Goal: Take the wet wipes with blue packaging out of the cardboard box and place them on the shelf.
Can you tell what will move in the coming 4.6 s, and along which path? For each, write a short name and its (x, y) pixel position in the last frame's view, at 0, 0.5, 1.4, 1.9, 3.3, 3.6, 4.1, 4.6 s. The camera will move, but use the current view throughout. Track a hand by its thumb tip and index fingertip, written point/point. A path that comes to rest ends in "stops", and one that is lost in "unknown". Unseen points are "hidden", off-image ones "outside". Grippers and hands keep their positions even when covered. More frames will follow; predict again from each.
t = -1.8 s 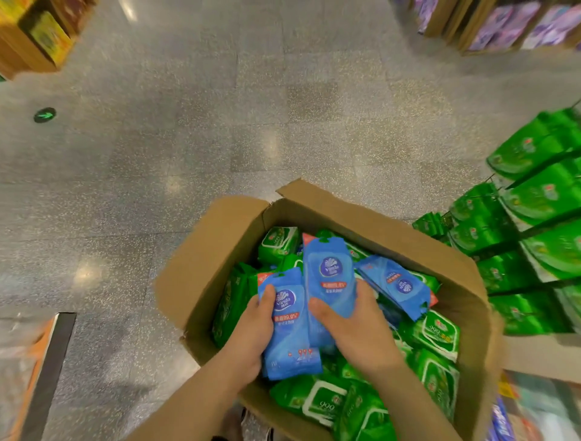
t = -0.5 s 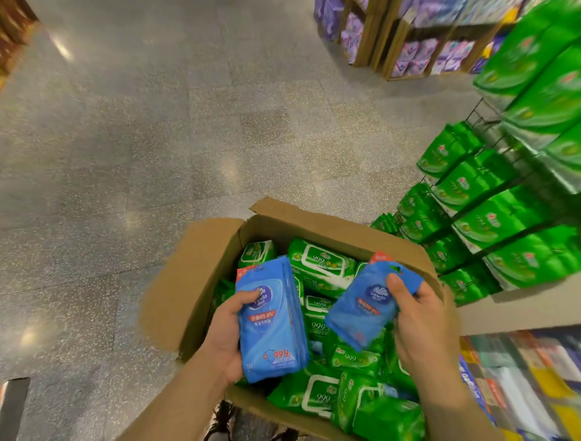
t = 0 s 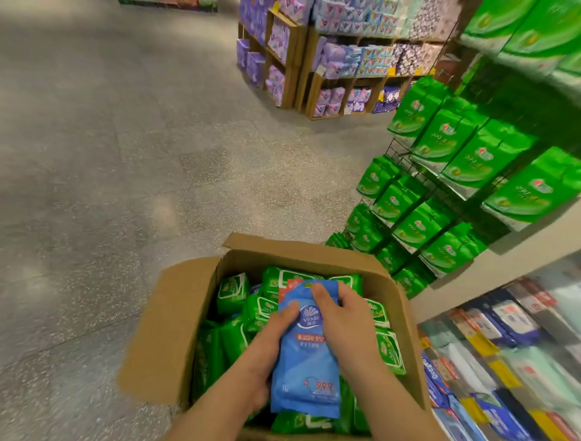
blue Vinda wet wipes pack: (308, 353) (396, 412) outside outside outside outside outside outside
left hand: (310, 307)/(322, 321) (418, 391)/(405, 368) outside outside outside outside outside outside
right hand: (314, 284)/(309, 295) (388, 389)/(393, 366) outside outside outside outside outside outside

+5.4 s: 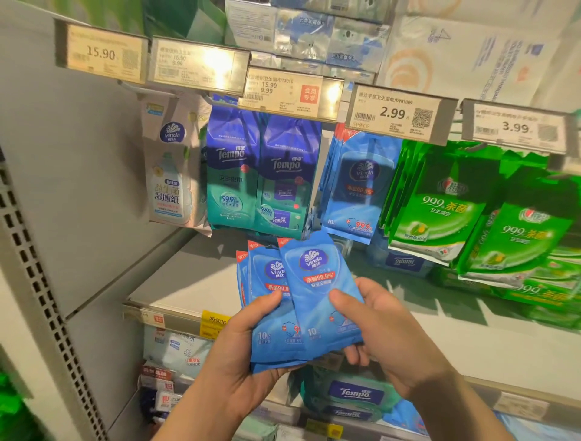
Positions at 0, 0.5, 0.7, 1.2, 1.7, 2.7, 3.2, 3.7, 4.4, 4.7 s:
blue Vinda wet wipes pack: (320, 293) (360, 220) (375, 199) (376, 202) (363, 200) (363, 189) (363, 189) (363, 189) (363, 189) hidden
blue Vinda wet wipes pack: (271, 307) (280, 301) (281, 300) (278, 300) (277, 304) (274, 306) (299, 304) (324, 302) (376, 215) (392, 200)
blue Vinda wet wipes pack: hidden hidden hidden hidden hidden hidden (250, 292) (273, 295) (279, 312) (279, 315)
left hand: (285, 297)/(306, 291) (281, 293)/(294, 279) (281, 293)/(295, 278) (278, 295)/(290, 280) (286, 306)/(290, 284) (277, 313)/(288, 287) (297, 309)/(310, 287) (317, 313)/(317, 288) (292, 312)/(298, 293) (292, 314)/(296, 296)
right hand: (330, 293)/(330, 300) (367, 236)/(370, 230) (383, 217)/(385, 208) (383, 214)/(385, 213) (366, 237)/(355, 245) (367, 251)/(357, 263) (320, 297)/(316, 321) (338, 308)/(331, 317) (403, 236)/(391, 240) (412, 216)/(403, 218)

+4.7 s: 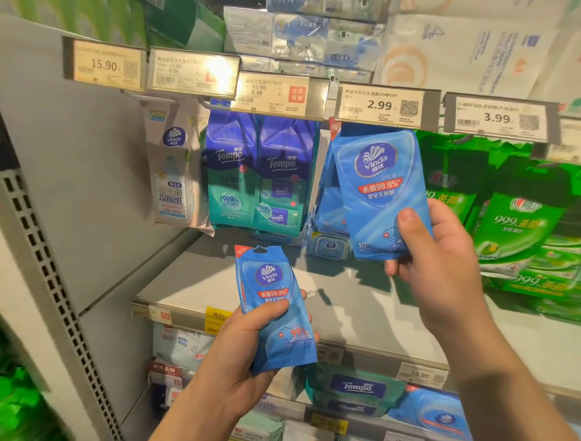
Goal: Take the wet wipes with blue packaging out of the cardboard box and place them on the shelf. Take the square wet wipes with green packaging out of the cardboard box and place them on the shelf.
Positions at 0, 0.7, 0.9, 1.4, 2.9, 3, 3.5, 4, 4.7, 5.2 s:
blue Vinda wet wipes pack: (381, 194) (365, 198) (357, 196) (357, 192) (371, 145) (371, 145) hidden hidden hidden hidden
blue Vinda wet wipes pack: (276, 307) (276, 309) (273, 308) (267, 302) (345, 238) (351, 229) (366, 200) (357, 202) (348, 200) (348, 200)
left hand: (288, 306)/(293, 289) (289, 305)/(295, 291) (276, 303)/(291, 289) (275, 307)/(290, 282) (325, 280)/(339, 268) (330, 267)/(345, 256) (338, 226)/(359, 221) (329, 223)/(341, 227) (277, 350)/(272, 335) outside
right hand: (400, 208)/(392, 211) (379, 226)/(371, 233) (364, 229)/(355, 239) (367, 227)/(356, 240) (367, 266)/(360, 278) (371, 256)/(364, 268) (390, 219)/(376, 230) (372, 221)/(366, 236) (323, 322)/(316, 330) outside

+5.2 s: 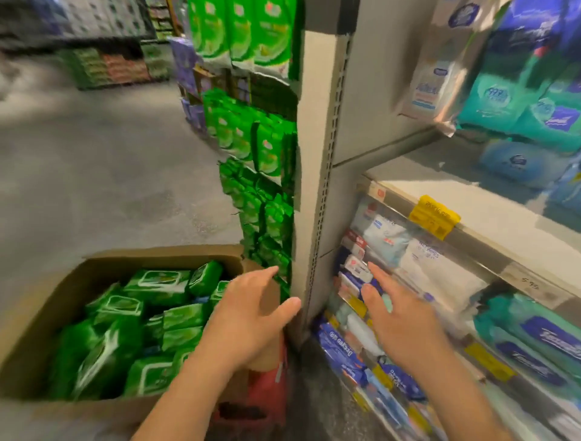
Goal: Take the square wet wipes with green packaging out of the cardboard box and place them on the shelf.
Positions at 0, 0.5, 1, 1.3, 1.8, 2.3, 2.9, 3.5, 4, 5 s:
large rectangular green wet wipes pack: (109, 356) (109, 356) (109, 356) (109, 356) (90, 354) (103, 349) (205, 347) outside outside outside
left hand: (298, 296)/(277, 261) outside outside outside (53, 335)/(59, 336) (72, 333)/(74, 334) (175, 317)/(189, 315) outside outside outside
right hand: (365, 282)/(366, 259) (100, 352)/(139, 304) (58, 311)/(91, 281) (75, 300)/(104, 284) (94, 327)/(135, 314) (87, 331)/(138, 311) (201, 347)/(226, 346) outside outside outside

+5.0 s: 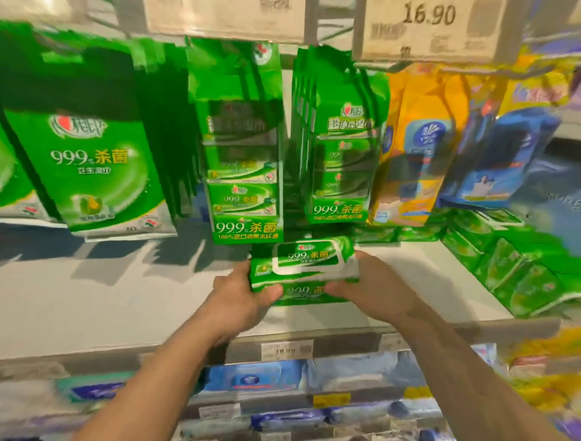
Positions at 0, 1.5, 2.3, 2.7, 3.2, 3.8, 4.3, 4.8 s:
large rectangular green wet wipes pack: (304, 270) (315, 247) (302, 263) hidden hidden hidden hidden hidden
left hand: (285, 285)/(270, 272) (281, 244)/(260, 239) (190, 378)/(159, 320) outside unknown
right hand: (323, 282)/(343, 260) (338, 248)/(350, 262) (249, 327)/(255, 301) outside unknown

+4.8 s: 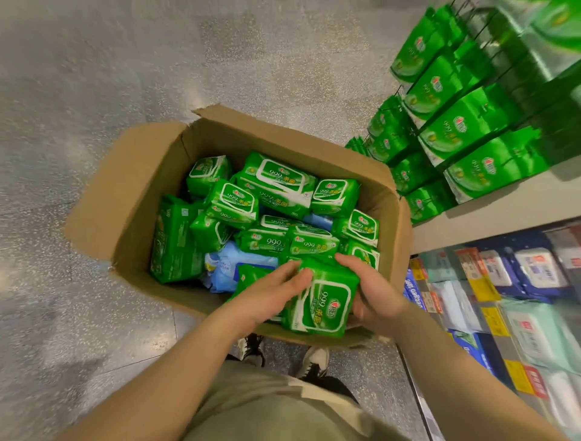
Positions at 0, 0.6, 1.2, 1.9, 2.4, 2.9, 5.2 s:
square green wet wipes pack: (322, 298) (238, 273) (255, 276) (273, 285) (266, 281) (258, 276) hidden
square green wet wipes pack: (305, 305) (306, 311) (303, 279) (307, 244) (240, 260) (222, 270) (331, 263)
square green wet wipes pack: (361, 256) (361, 256) (361, 256) (361, 256) (361, 256) (360, 266) (427, 294)
left hand: (320, 265)/(309, 260) (236, 252)/(243, 249) (260, 246)/(240, 242) (251, 236)/(287, 247) (219, 246)/(247, 239) (205, 253)/(239, 247) (326, 220)/(348, 244)
right hand: (331, 258)/(312, 271) (286, 289)/(340, 277) (313, 250)/(297, 263) (319, 243)/(326, 238) (304, 241)/(305, 249) (307, 268)/(315, 237) (478, 304)/(401, 262)

